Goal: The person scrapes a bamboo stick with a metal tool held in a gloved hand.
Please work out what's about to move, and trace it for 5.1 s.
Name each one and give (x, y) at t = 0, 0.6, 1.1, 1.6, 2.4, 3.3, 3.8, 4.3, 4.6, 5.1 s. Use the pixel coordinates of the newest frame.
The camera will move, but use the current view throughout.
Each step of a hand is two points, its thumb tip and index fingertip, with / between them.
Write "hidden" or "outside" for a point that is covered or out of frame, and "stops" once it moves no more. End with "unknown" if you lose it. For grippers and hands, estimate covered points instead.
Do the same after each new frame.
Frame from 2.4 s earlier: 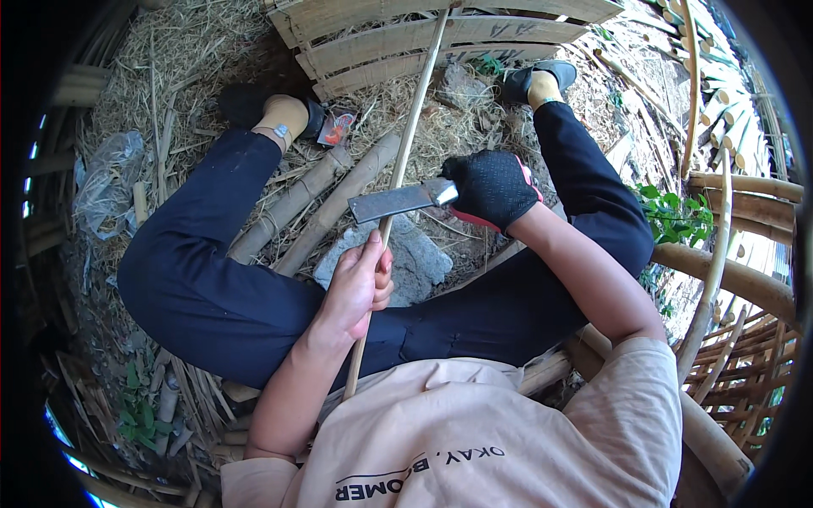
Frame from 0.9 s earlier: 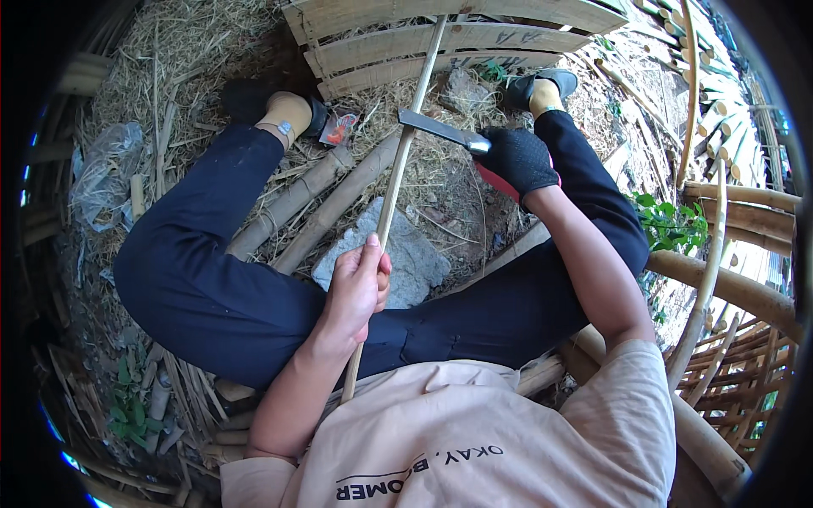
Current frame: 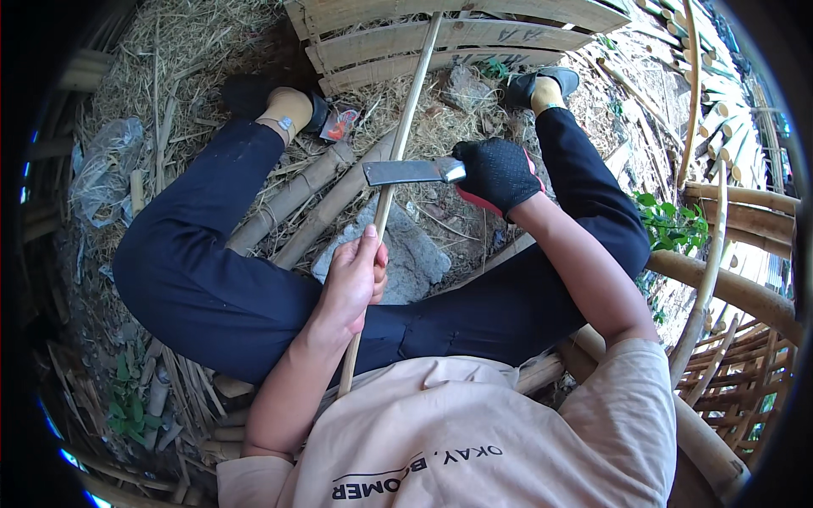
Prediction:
broad metal knife: (414, 171) (407, 206) (419, 166) (421, 167) (427, 148) (409, 174) (445, 131) (400, 187) (405, 173) (412, 162)
right hand: (461, 177)/(462, 168) (448, 208)/(449, 194) (462, 173)/(464, 165) (454, 182)/(464, 174) (461, 161)/(467, 153) (450, 181)/(452, 172) (467, 154)/(475, 147) (444, 193)/(447, 184) (454, 176)/(458, 169) (451, 173)/(452, 164)

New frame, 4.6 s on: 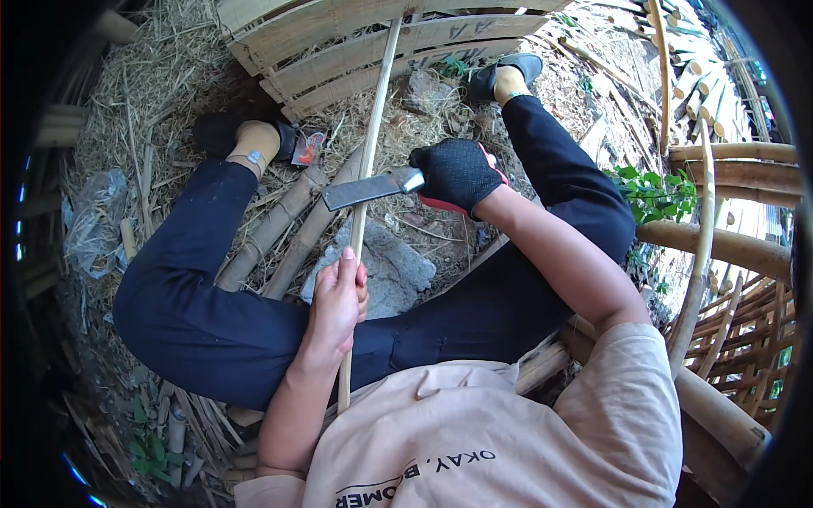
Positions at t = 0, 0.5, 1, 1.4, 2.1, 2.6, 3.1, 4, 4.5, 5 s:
broad metal knife: (373, 188) (379, 176) (367, 191) (389, 156) (369, 198) (404, 143) (375, 201) (376, 201) (415, 128) (374, 201)
right hand: (422, 183)/(425, 176) (419, 181)/(419, 172) (419, 189)/(421, 179) (424, 169)/(429, 160) (416, 196)/(418, 186) (437, 160)/(440, 151) (420, 200)/(421, 186) (420, 204)/(423, 191) (447, 148)/(453, 141) (421, 209)/(424, 197)

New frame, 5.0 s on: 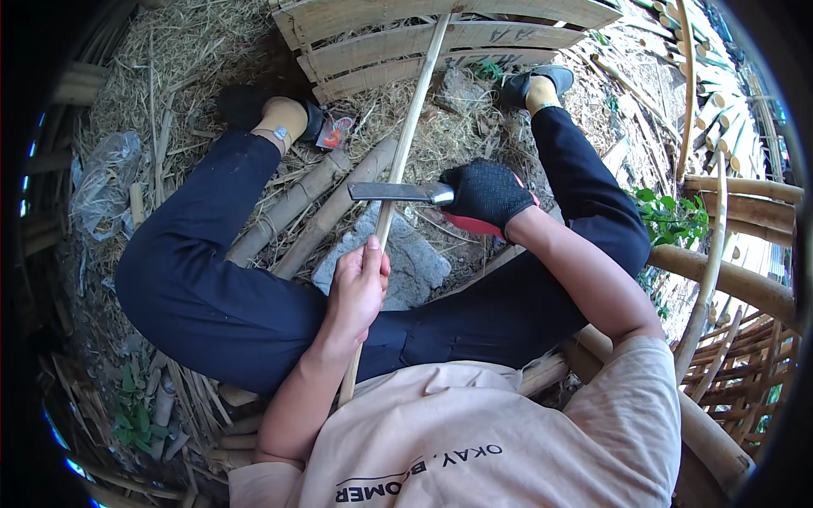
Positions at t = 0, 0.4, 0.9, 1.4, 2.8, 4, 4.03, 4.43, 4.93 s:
broad metal knife: (400, 192) (405, 183) (419, 169) (410, 179) (412, 168) (434, 140) (429, 148) (394, 202) (408, 169)
right hand: (447, 205)/(450, 194) (452, 185)/(456, 177) (456, 181)/(458, 172) (457, 184)/(456, 175) (457, 170)/(457, 161) (469, 160)/(475, 151) (464, 169)/(469, 159) (444, 206)/(444, 196) (451, 172)/(455, 165)

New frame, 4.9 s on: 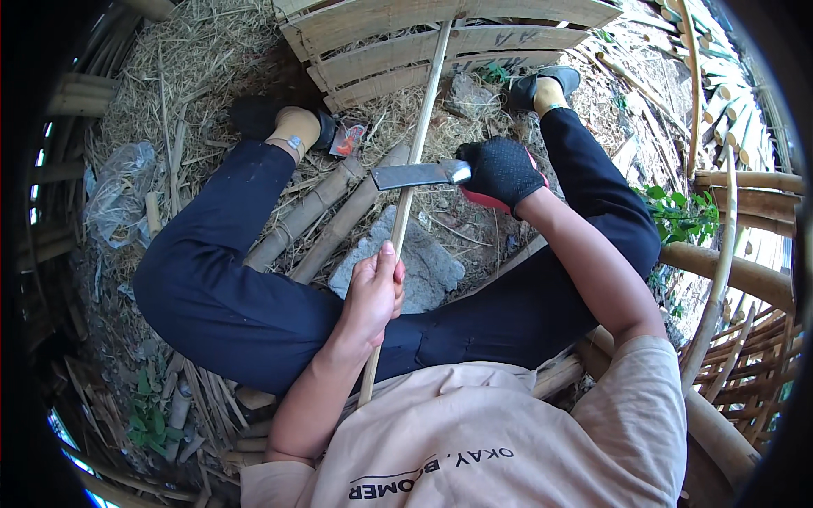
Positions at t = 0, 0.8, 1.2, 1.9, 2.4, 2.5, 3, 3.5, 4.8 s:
broad metal knife: (422, 174) (408, 210) (455, 120) (422, 192) (425, 188) (437, 150) (405, 214) (416, 179) (445, 158)
right hand: (464, 176)/(467, 169) (456, 205)/(458, 195) (485, 149)/(490, 143) (465, 205)/(467, 194) (466, 186)/(468, 176) (475, 170)/(477, 160) (452, 222)/(453, 211) (465, 192)/(466, 182) (473, 177)/(480, 169)

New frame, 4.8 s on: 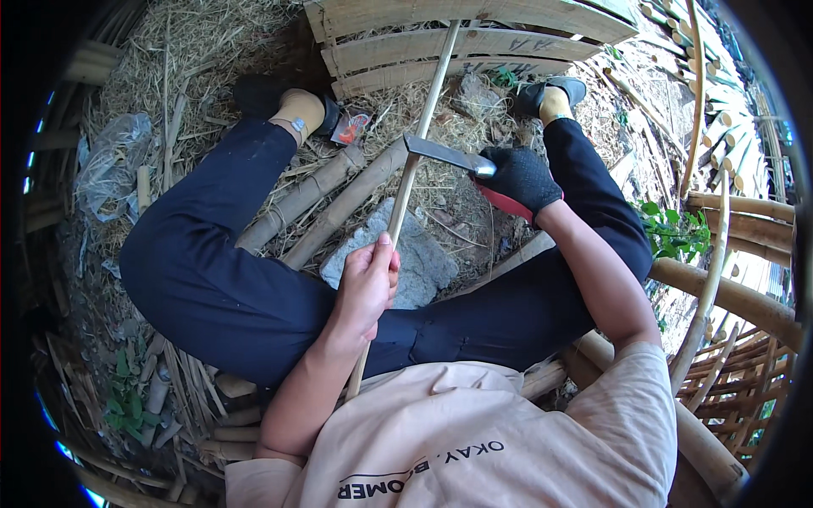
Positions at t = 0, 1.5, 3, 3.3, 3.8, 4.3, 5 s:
broad metal knife: (448, 155) (408, 204) (458, 168) (437, 184) (406, 218) (429, 164) (407, 210)
right hand: (475, 176)/(482, 169) (454, 209)/(456, 200) (493, 188)/(504, 167) (471, 215)/(483, 189) (448, 224)/(457, 212) (470, 176)/(479, 170) (453, 210)/(459, 203)

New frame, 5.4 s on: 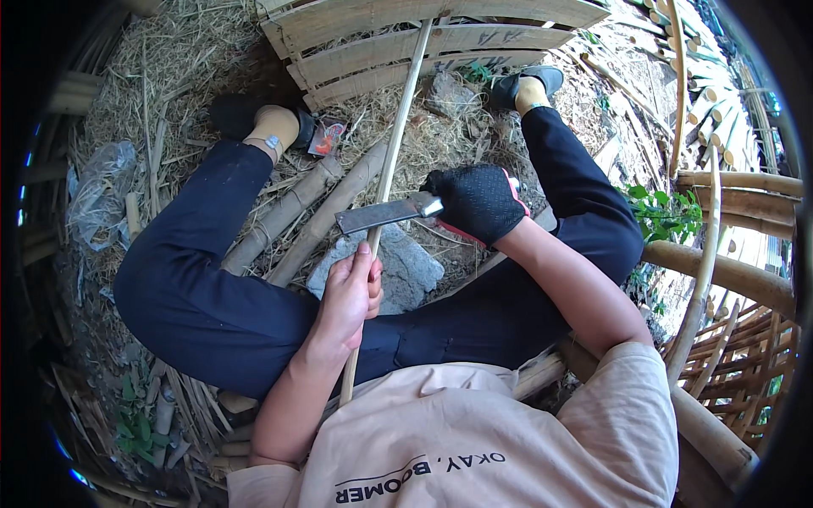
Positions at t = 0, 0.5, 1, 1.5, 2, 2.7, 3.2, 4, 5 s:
broad metal knife: (387, 212) (397, 197) (385, 229) (403, 192) (390, 208) (383, 213) (389, 206) stops
right hand: (436, 206)/(438, 195) (440, 200)/(443, 188) (433, 208)/(435, 199) (440, 195)/(447, 186) (436, 200)/(439, 191) (429, 211)/(433, 203) (444, 188)/(443, 183) (441, 195)/(437, 191) (436, 200)/(440, 193)

